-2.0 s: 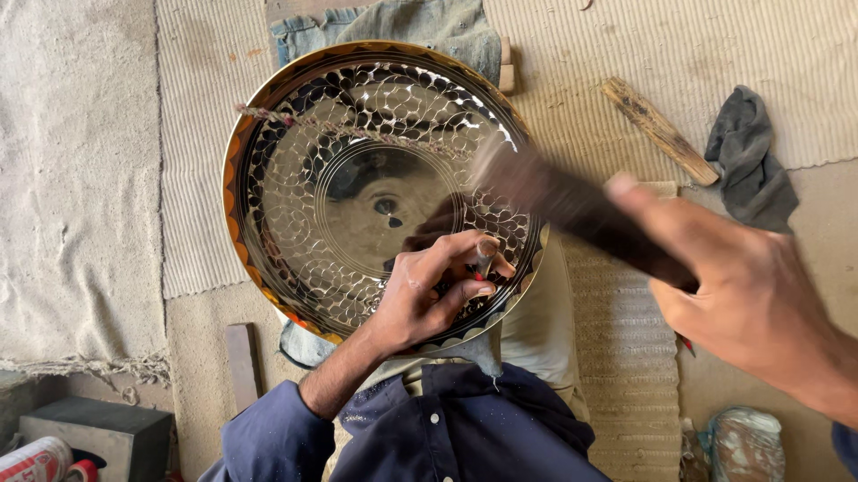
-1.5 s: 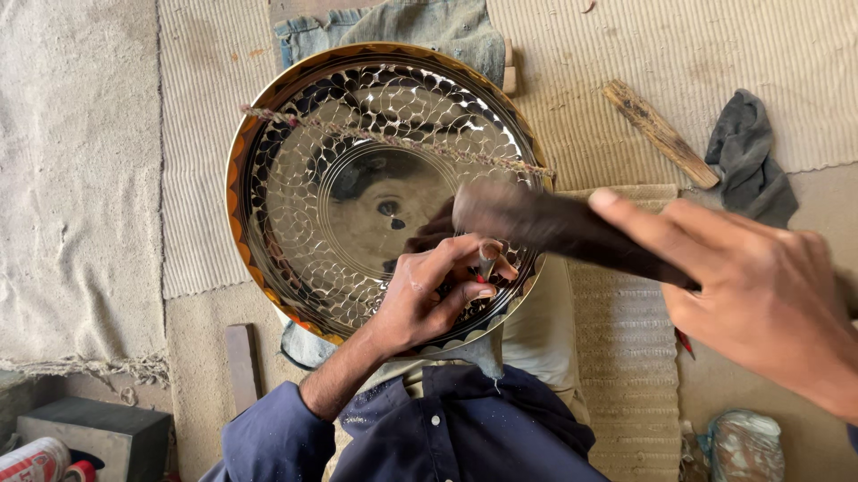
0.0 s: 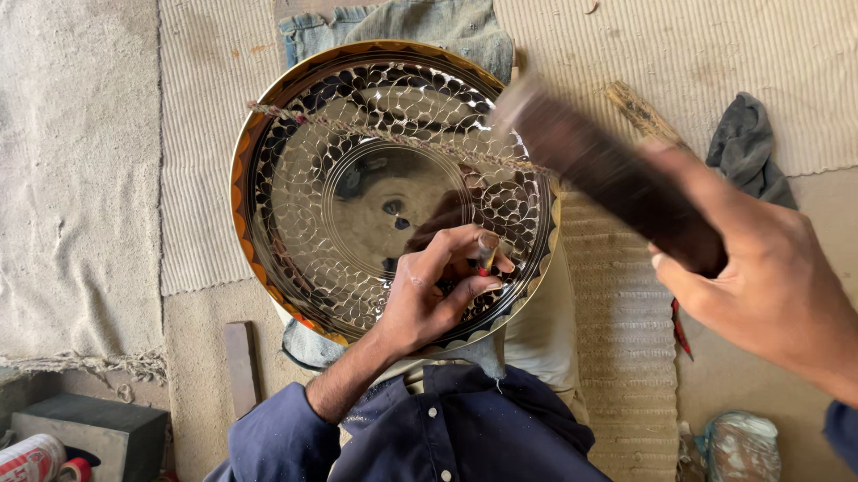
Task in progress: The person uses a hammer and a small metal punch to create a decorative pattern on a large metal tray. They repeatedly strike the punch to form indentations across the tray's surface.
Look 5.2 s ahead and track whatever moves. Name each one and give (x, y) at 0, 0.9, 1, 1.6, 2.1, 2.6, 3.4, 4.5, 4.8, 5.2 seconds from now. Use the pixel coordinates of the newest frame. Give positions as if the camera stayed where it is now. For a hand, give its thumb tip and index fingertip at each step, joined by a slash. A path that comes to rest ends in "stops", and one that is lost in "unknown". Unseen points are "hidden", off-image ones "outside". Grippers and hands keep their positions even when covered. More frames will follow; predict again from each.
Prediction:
dark wooden mallet: (630, 191) (608, 245) (609, 231) (617, 240) (624, 245) (626, 243) (610, 236) (588, 231) (583, 215) (585, 203)
small metal punch: (487, 254) (488, 260) (492, 260) (494, 261) (495, 260) (497, 259) (486, 256) (467, 251) stops
left hand: (491, 280)/(488, 238) (487, 280)/(488, 249) (485, 283)/(494, 241) (487, 285)/(497, 241) (487, 282)/(500, 240) (483, 284)/(496, 243) (490, 274)/(488, 237) (476, 268)/(466, 230) stops
right hand: (661, 251)/(650, 147) (663, 255)/(602, 219) (651, 272)/(631, 195) (656, 278)/(644, 191) (679, 286)/(638, 220) (688, 279)/(653, 201) (686, 260)/(630, 197) (649, 258)/(591, 204) (637, 242)/(601, 182) (636, 240)/(619, 166)

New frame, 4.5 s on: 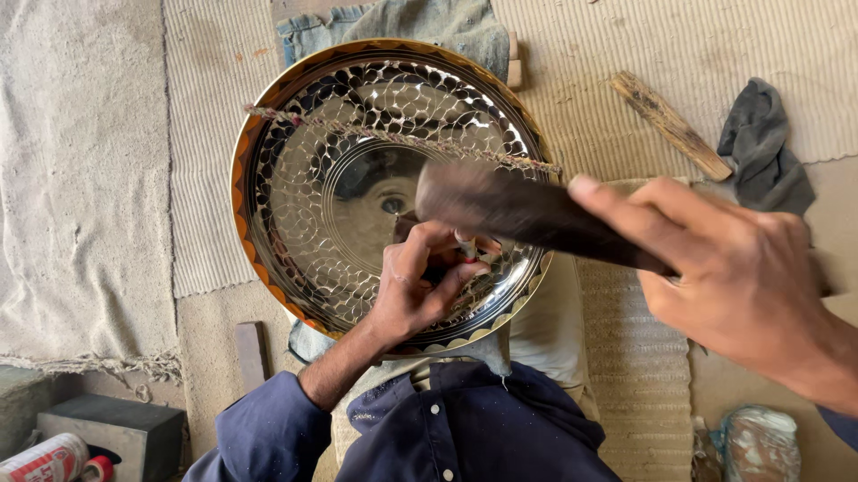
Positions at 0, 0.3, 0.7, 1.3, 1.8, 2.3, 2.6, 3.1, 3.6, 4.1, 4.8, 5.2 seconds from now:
dark wooden mallet: (590, 225) (582, 208) (585, 196) (588, 183) (602, 223) (599, 190) (602, 222) (798, 181) (604, 209) (616, 235) (631, 187) (626, 205)
small metal punch: (466, 248) (467, 242) (466, 241) (468, 242) (467, 249) (461, 235) (463, 234) (481, 233) (486, 238) (484, 248) (488, 241) (488, 241)
left hand: (476, 265)/(464, 227) (476, 262)/(464, 223) (476, 264)/(464, 226) (475, 264)/(468, 228) (476, 265)/(471, 230) (473, 256)/(461, 220) (477, 252)/(464, 219) (482, 256)/(482, 215) (486, 261)/(486, 224) stops
right hand: (654, 250)/(591, 197) (641, 235)/(599, 175) (639, 233)/(617, 157) (642, 244)/(626, 150) (673, 224)/(580, 191) (658, 222)/(639, 146) (675, 252)/(588, 193) (677, 238)/(667, 190) (643, 247)/(662, 185) (651, 244)/(609, 187) (659, 244)/(677, 153) (655, 250)/(664, 165)

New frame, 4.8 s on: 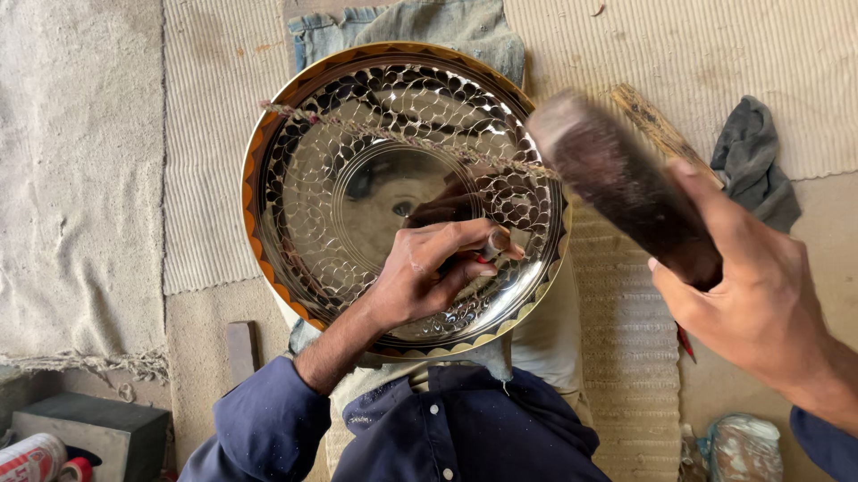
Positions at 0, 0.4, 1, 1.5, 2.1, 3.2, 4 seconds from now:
dark wooden mallet: (637, 198) (632, 215) (624, 245) (796, 248) (602, 238) (640, 220) (632, 236)
right hand: (660, 254)/(684, 167) (657, 259)/(672, 179) (686, 259)/(616, 206) (674, 261)/(707, 210) (649, 267)/(634, 207) (667, 262)/(690, 183) (689, 265)/(639, 208)

